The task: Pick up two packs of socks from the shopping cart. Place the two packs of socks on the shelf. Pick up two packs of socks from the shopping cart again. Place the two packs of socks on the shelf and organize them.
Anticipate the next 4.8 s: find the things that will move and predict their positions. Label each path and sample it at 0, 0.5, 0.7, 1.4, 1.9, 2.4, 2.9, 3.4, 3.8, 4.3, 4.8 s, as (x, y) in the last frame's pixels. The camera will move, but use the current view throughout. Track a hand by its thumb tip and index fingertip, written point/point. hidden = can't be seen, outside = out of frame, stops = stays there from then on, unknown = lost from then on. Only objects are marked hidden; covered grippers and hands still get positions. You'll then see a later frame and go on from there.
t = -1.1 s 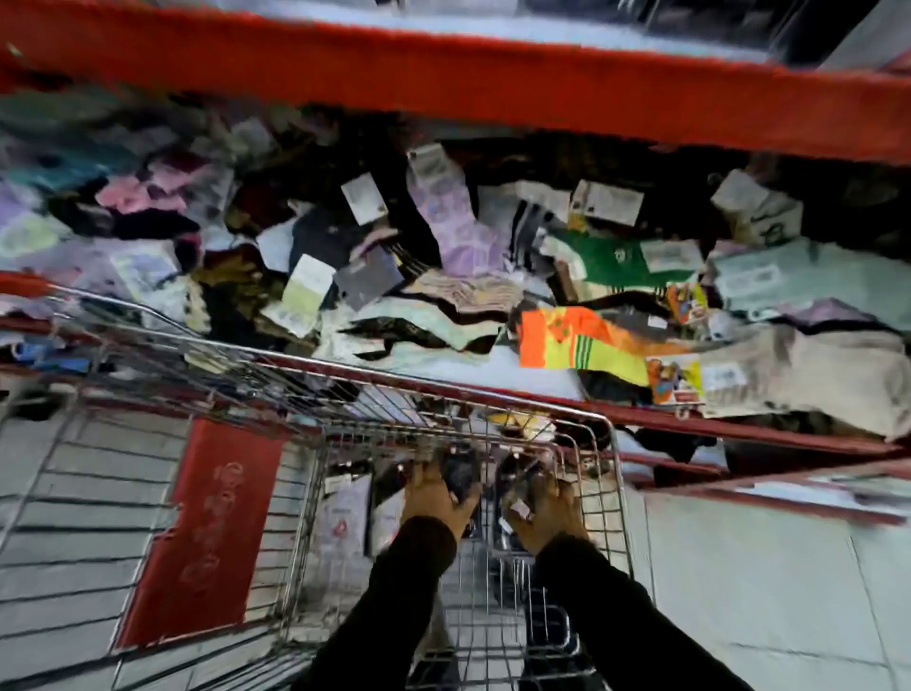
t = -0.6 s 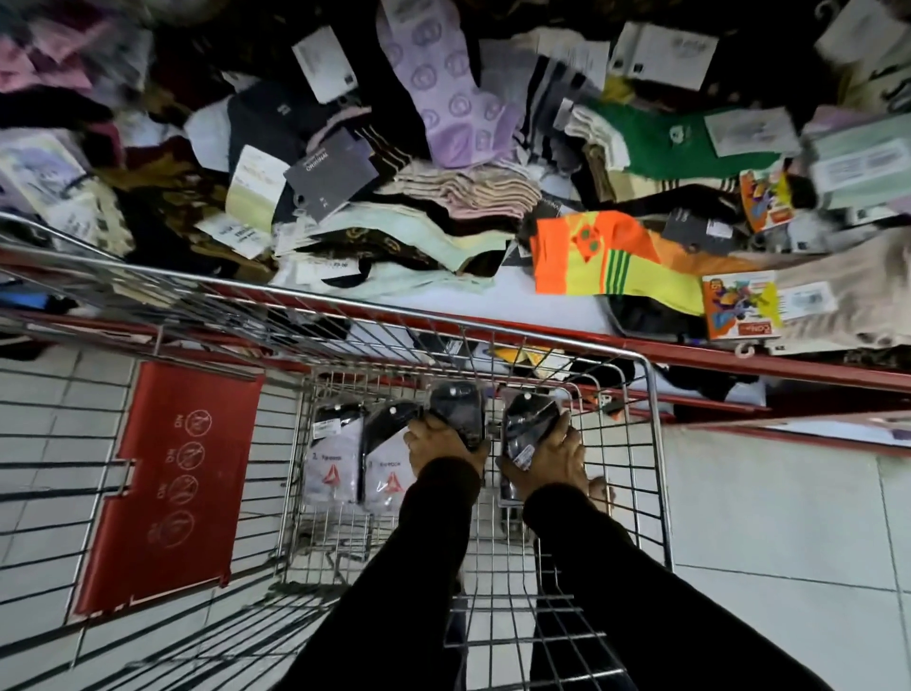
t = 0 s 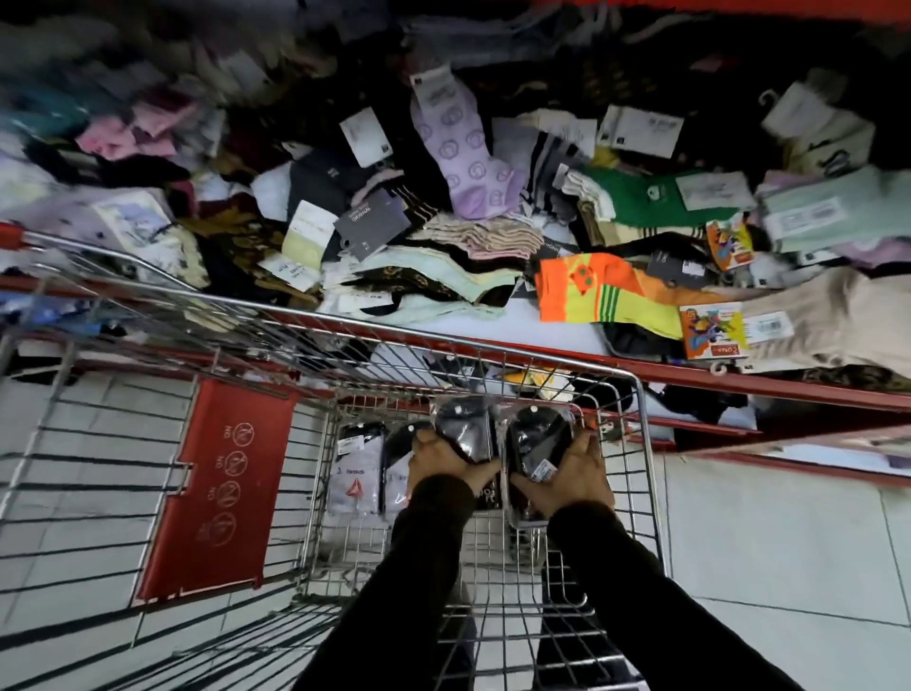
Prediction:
black Adidas sock pack: (465, 443) (450, 365) (441, 267) hidden outside outside stops
black sock pack with white price sticker: (538, 456) (573, 407) (616, 324) hidden outside outside stops
grey and black Reebok sock pack with barcode sticker: (354, 467) (354, 467) hidden hidden hidden hidden (359, 464) (361, 463) (354, 455) (279, 347) hidden
grey and black Reebok sock pack: (400, 469) (400, 469) (400, 469) (400, 469) (400, 469) (400, 469) (402, 469) (415, 459) (436, 463) (439, 364) hidden
left hand: (508, 458)/(427, 438) (504, 411)/(400, 359) (520, 330)/(377, 250) unknown
right hand: (510, 474)/(590, 424) (528, 445)/(663, 382) (550, 371)/(730, 283) unknown

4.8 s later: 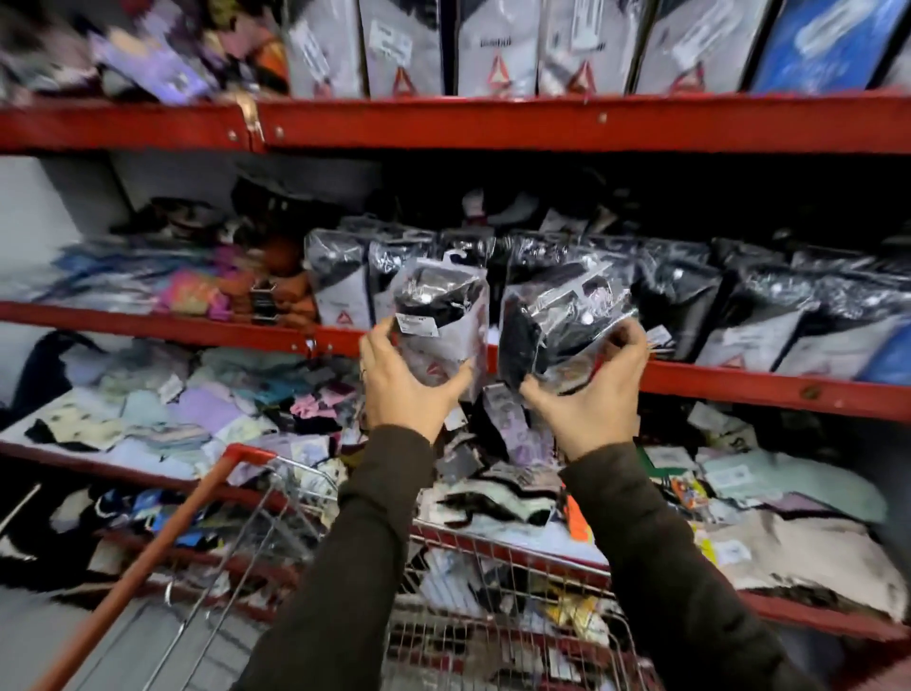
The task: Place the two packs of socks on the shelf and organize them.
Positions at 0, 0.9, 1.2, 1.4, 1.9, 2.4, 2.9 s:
black Adidas sock pack: (609, 278) (609, 278) (609, 278) (609, 278) (609, 278) (597, 299) (610, 305)
black sock pack with white price sticker: (676, 311) (676, 311) (676, 311) (676, 311) (676, 311) (649, 310) (659, 313)
grey and black Reebok sock pack with barcode sticker: (440, 323) (460, 288) stops
grey and black Reebok sock pack: (564, 331) (525, 292) (518, 288) stops
left hand: (468, 362)/(397, 321) (480, 314)/(425, 280) (471, 300)/(433, 236) (472, 305)/(475, 234) (478, 310)/(478, 237) (581, 301)/(592, 214) (604, 306)/(623, 237)
right hand: (527, 379)/(607, 325) (504, 320)/(557, 291) (525, 297)/(551, 237) (512, 292)/(514, 224) (526, 305)/(508, 249) (631, 291)/(658, 223) (660, 317)/(657, 259)

